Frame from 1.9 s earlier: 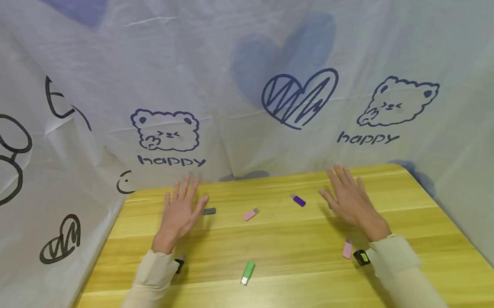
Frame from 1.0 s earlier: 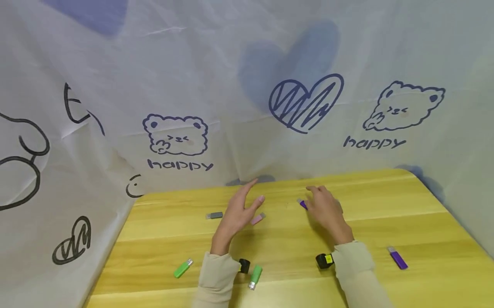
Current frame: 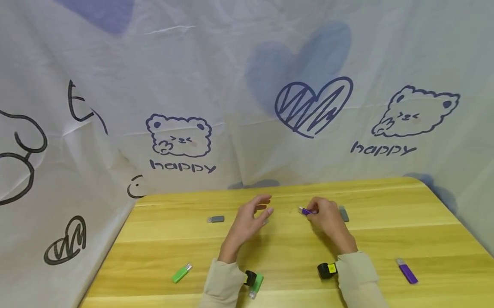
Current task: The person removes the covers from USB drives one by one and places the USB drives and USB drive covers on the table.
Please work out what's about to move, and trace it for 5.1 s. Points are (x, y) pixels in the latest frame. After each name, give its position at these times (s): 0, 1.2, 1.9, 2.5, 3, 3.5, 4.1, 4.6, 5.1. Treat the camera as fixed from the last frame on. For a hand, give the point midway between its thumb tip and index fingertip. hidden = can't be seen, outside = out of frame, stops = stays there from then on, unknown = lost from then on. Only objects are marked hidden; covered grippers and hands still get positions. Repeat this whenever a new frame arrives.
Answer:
purple USB drive: (306, 211) (282, 205) (279, 210) (279, 211) (281, 212) (282, 214) (281, 218) (281, 201) (279, 200)
clear USB cover: (300, 209) (276, 201) (275, 204) (274, 204) (276, 204) (277, 206) (261, 199) (254, 198) (255, 198)
left hand: (269, 200) (272, 199) (271, 199) (272, 199) (273, 199) (275, 200) (257, 193) (250, 192) (252, 193)
right hand: (303, 209) (279, 204) (275, 207) (275, 208) (277, 208) (279, 210) (277, 213) (278, 197) (276, 194)

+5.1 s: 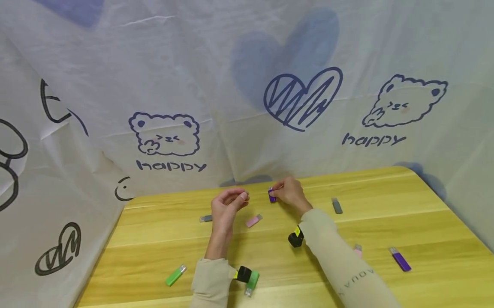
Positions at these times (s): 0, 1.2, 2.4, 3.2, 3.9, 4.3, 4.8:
clear USB cover: (248, 196) (248, 200) (262, 198) stops
left hand: (244, 190) (245, 194) (260, 193) (262, 195) (251, 186) (246, 190) (237, 190)
right hand: (269, 190) (274, 188) (321, 190) (329, 191) stops

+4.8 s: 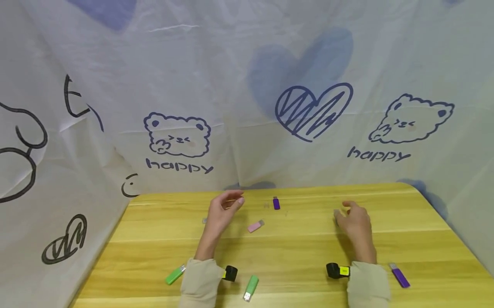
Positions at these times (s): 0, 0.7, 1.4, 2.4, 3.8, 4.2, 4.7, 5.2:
gray USB drive: (337, 217) (337, 216) (332, 208) (301, 196) (265, 210) stops
clear USB cover: (336, 212) (333, 212) (329, 203) (299, 190) (261, 204) stops
left hand: (242, 194) (243, 196) (246, 197) (250, 197) (258, 199) stops
right hand: (333, 204) (334, 210) (325, 204) (297, 192) (262, 204) stops

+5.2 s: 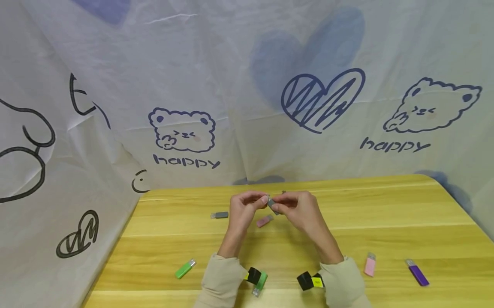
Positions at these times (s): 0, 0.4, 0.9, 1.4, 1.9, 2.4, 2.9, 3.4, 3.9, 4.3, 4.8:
gray USB drive: (273, 205) (273, 205) (281, 202) (302, 191) (304, 193) stops
clear USB cover: (268, 198) (267, 198) (260, 194) (257, 194) (257, 195) (259, 197) (259, 198) (265, 198) (289, 193) (295, 197) (296, 198)
left hand: (265, 193) (264, 193) (257, 190) (253, 190) (254, 191) (256, 193) (255, 194) (263, 195) (286, 190) (293, 191) (294, 194)
right hand: (269, 201) (271, 202) (279, 197) (299, 187) (299, 187) (300, 190) (310, 184) (337, 200) (356, 207) (371, 210) (373, 211)

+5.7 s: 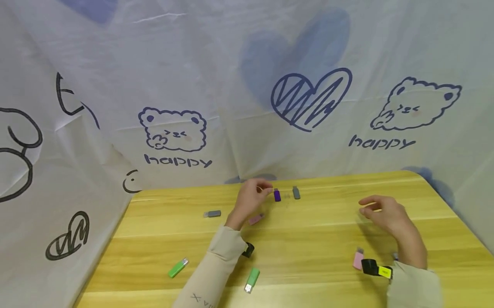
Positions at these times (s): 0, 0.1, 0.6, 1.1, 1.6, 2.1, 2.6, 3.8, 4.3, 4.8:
pink USB drive: (255, 220) (255, 220) (255, 220) (255, 220) (255, 220) (252, 220) (252, 216) (267, 205) (261, 206) (259, 207)
clear USB cover: (262, 216) (262, 216) (262, 216) (262, 216) hidden hidden hidden (262, 211) (255, 206) (253, 204)
left hand: (269, 187) (265, 189) (237, 190) (221, 188) (222, 188) (221, 189) (223, 189) (244, 196) (252, 201) (252, 200)
right hand: (352, 205) (351, 205) (335, 200) (285, 200) (247, 212) (246, 217) (247, 213) (266, 197) (262, 202) (257, 201)

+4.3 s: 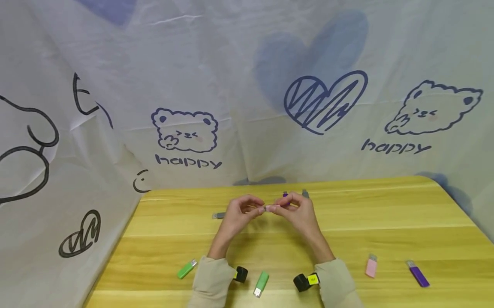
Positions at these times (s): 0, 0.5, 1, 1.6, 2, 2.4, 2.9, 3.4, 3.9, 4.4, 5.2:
pink USB drive: (272, 209) (270, 209) (268, 210) (269, 211) (269, 211) (269, 212) (274, 209) (275, 196) (264, 197) stops
clear USB cover: (265, 209) (263, 207) (262, 205) (265, 207) (264, 206) (258, 201) (249, 197) (244, 197) (242, 198) (236, 197) (242, 202)
left hand: (262, 204) (262, 202) (261, 200) (263, 202) (262, 201) (257, 197) (248, 194) (242, 193) (240, 193) (235, 193) (241, 198)
right hand: (272, 205) (268, 204) (264, 206) (265, 207) (265, 206) (266, 209) (269, 204) (272, 190) (261, 190) (262, 196) (275, 193)

